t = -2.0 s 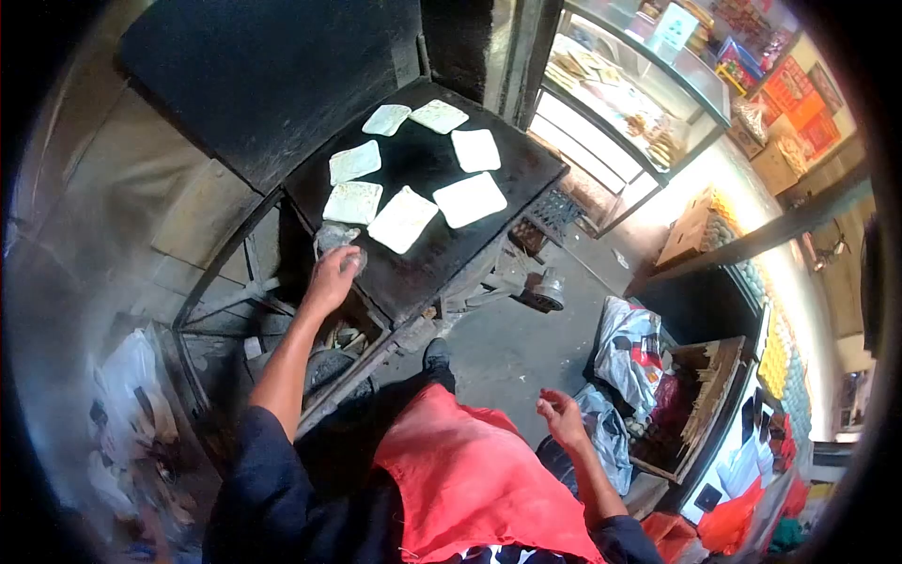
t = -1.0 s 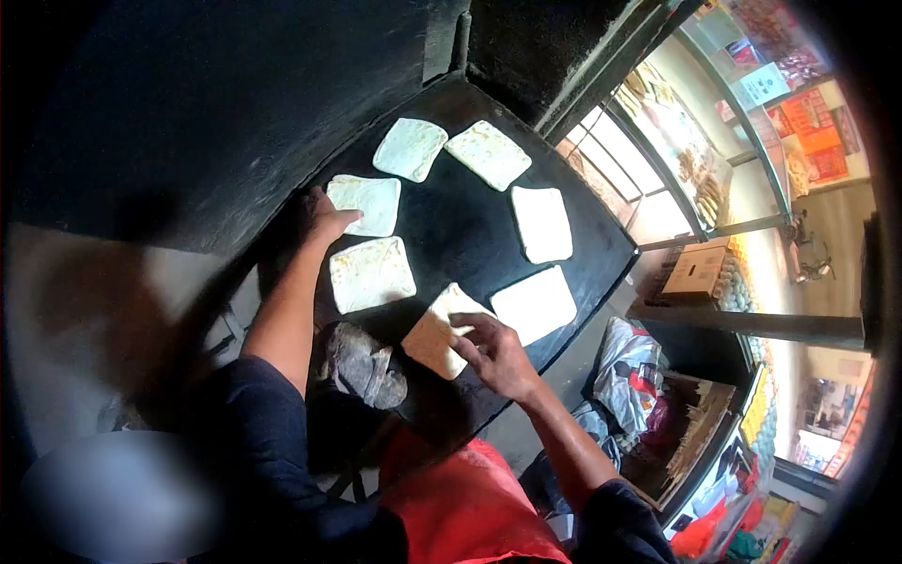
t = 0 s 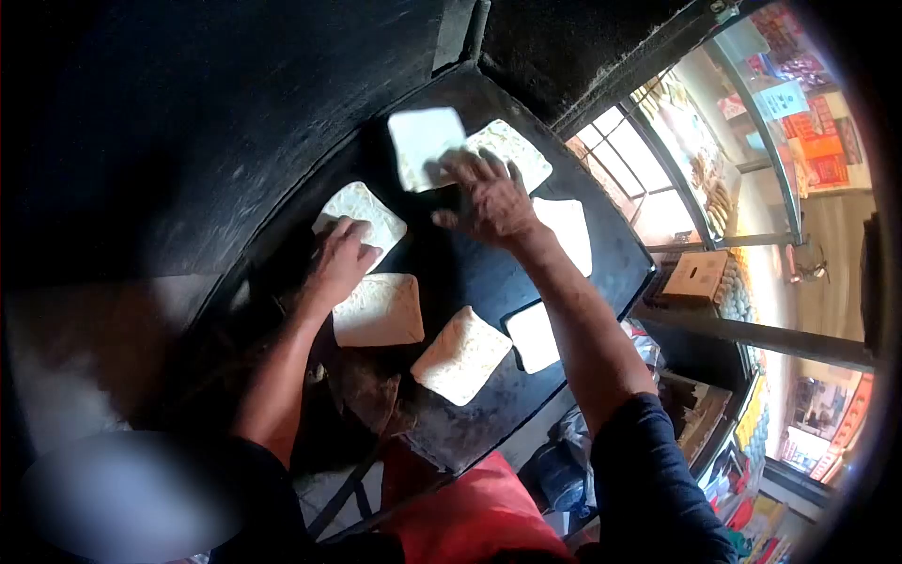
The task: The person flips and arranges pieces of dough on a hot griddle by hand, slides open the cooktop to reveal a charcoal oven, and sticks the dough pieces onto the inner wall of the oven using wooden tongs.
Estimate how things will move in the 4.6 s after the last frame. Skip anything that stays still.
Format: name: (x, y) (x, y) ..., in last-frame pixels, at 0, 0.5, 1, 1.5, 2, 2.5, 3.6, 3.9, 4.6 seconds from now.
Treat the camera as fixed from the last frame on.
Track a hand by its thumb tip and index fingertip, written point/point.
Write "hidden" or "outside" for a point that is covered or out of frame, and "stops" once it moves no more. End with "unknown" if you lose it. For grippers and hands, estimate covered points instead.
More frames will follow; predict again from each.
square flatbread dough piece: (428, 148) (446, 166) stops
square flatbread dough piece: (359, 226) (353, 221) (401, 259) stops
left hand: (374, 251)/(367, 227) (431, 243)/(424, 200) (481, 418)/(481, 363) (479, 395)/(467, 348) (561, 508)/(572, 489) (517, 557)/(518, 553) outside/(480, 556) outside outside/(475, 563)
right hand: (446, 209)/(451, 161) (549, 271)/(568, 239) (545, 360)/(565, 328) (556, 455)/(577, 428) (569, 524)/(575, 514) outside outside outside outside

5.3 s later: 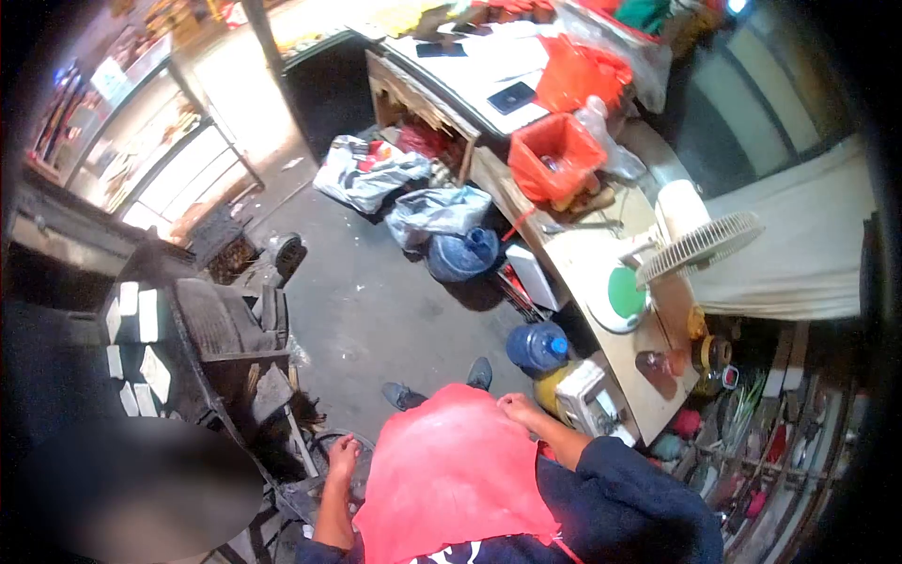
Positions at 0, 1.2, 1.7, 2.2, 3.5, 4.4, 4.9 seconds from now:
left hand: (353, 441)/(352, 436) (344, 322)/(347, 320) (347, 335)/(350, 336) (320, 359)/(324, 360) (338, 335)/(344, 339) (238, 339)/(237, 339) (139, 396)/(139, 399)
right hand: (498, 404)/(499, 404) (424, 249)/(429, 250) (383, 248)/(393, 258) (416, 225)/(425, 224) (411, 215)/(414, 216) (380, 227)/(387, 228) (314, 261)/(324, 257)

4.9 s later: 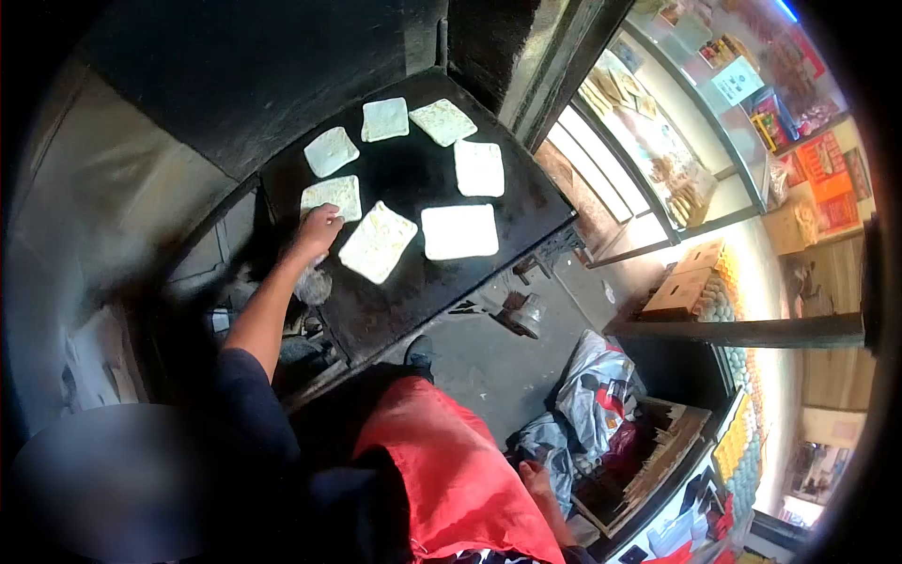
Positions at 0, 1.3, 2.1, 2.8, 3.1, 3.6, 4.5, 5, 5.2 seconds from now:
square flatbread dough piece: (385, 118) (382, 133) (384, 153) (372, 121) stops
left hand: (342, 219)/(338, 212) (382, 133)/(359, 101) (376, 170)/(387, 160) (330, 165)/(327, 160) (370, 151)/(372, 138) (493, 186)/(501, 157) (409, 428)/(396, 428) (381, 461)/(379, 456) (425, 518)/(435, 505)
right hand: (521, 464)/(523, 462) (485, 441)/(487, 444) (485, 426)/(487, 429) (484, 423)/(485, 426) (483, 425)/(484, 427) (474, 437)/(476, 438) (511, 484)/(512, 480) (496, 523)/(496, 523) (480, 521)/(482, 517)

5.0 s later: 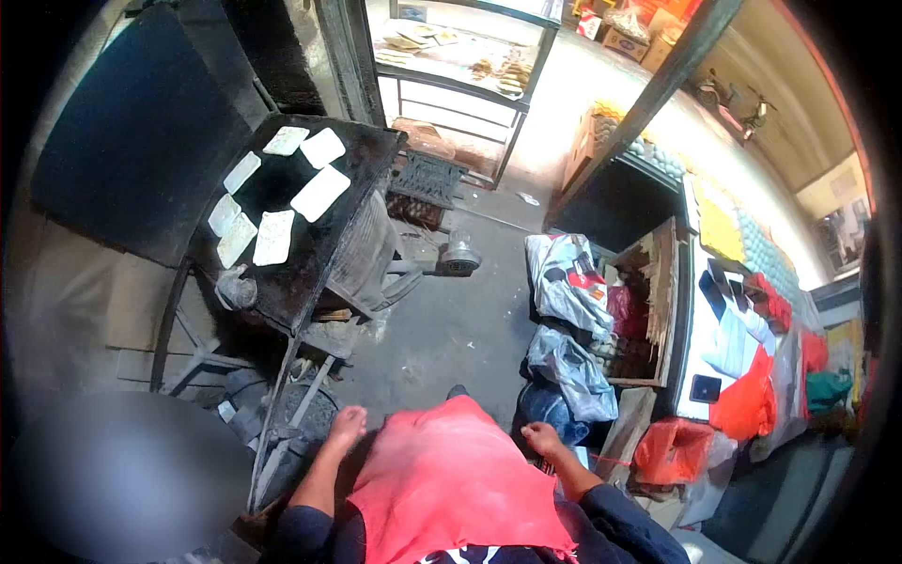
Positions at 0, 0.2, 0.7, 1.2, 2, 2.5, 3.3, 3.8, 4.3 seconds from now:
left hand: (364, 412)/(363, 411) (368, 399)/(384, 393) unknown
right hand: (524, 431)/(527, 432) (497, 431)/(501, 429) (467, 472)/(474, 470) (464, 475)/(471, 469) (472, 478)/(477, 475) (472, 476)/(478, 473) (478, 483)/(484, 481) (469, 473)/(476, 469) (421, 469)/(431, 462)

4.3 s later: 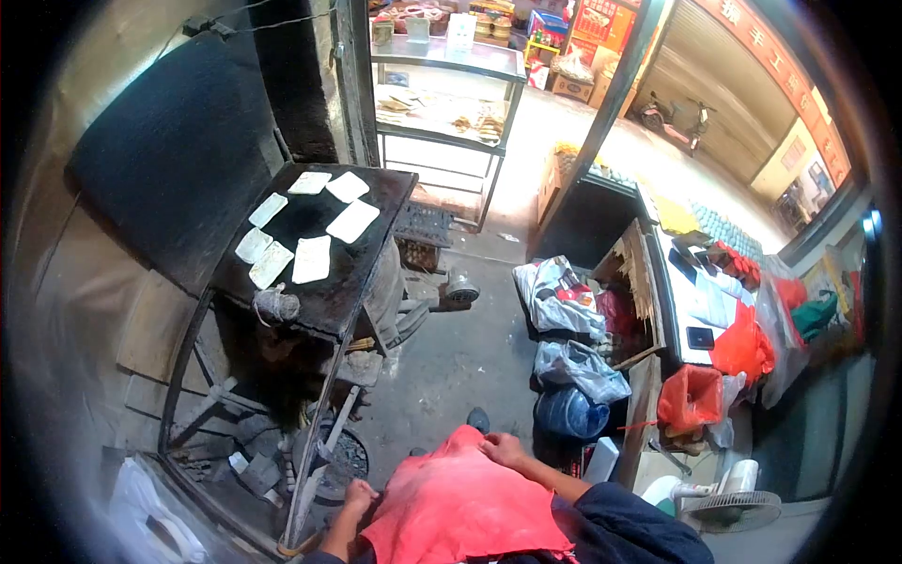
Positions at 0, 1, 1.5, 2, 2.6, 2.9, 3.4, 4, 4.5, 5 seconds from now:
left hand: (374, 489)/(370, 490) (390, 475)/(392, 473) (474, 417)/(470, 403) (453, 448)/(451, 447) (476, 415)/(472, 412) (469, 433)/(464, 431) stops
right hand: (480, 444)/(486, 441) (540, 431)/(545, 432) (581, 380)/(583, 384) (579, 379)/(581, 382) (585, 366)/(585, 367) (582, 371)/(583, 373) (583, 375)/(586, 378) (583, 376)/(585, 371) (583, 375)/(585, 378) (581, 374)/(585, 380)

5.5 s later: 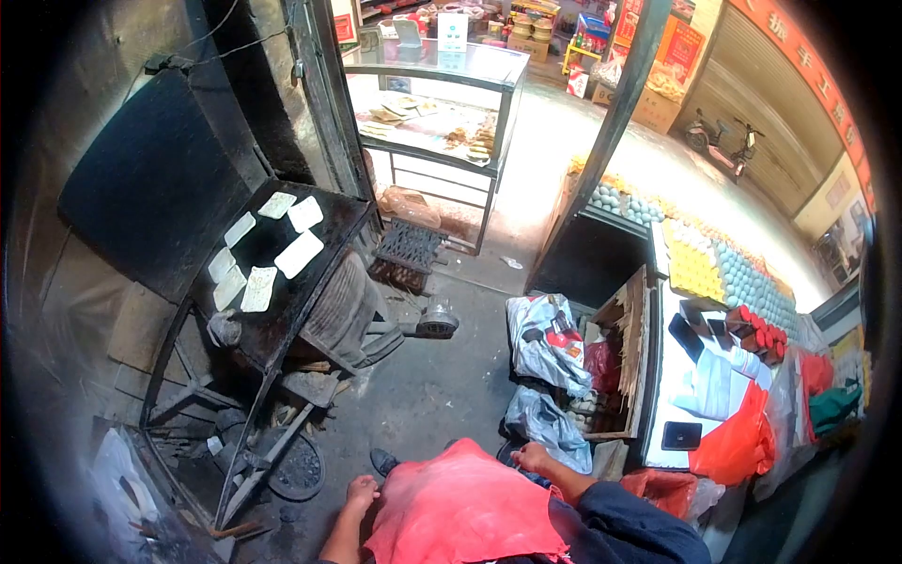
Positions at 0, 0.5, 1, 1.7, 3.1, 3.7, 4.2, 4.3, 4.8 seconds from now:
left hand: (374, 483)/(372, 478) (373, 479)/(371, 475) (358, 465)/(356, 459) (236, 315)/(242, 318) (366, 408)/(367, 409) (382, 380)/(381, 380) (300, 354)/(302, 351) (279, 341)/(281, 339) (221, 276)/(220, 272)
right hand: (510, 454)/(520, 462) (512, 454)/(517, 455) (508, 445)/(511, 447) (457, 410)/(457, 408) (520, 389)/(519, 397) (537, 422)/(537, 428) (492, 386)/(492, 386) (490, 387)/(491, 388) (428, 376)/(431, 380)

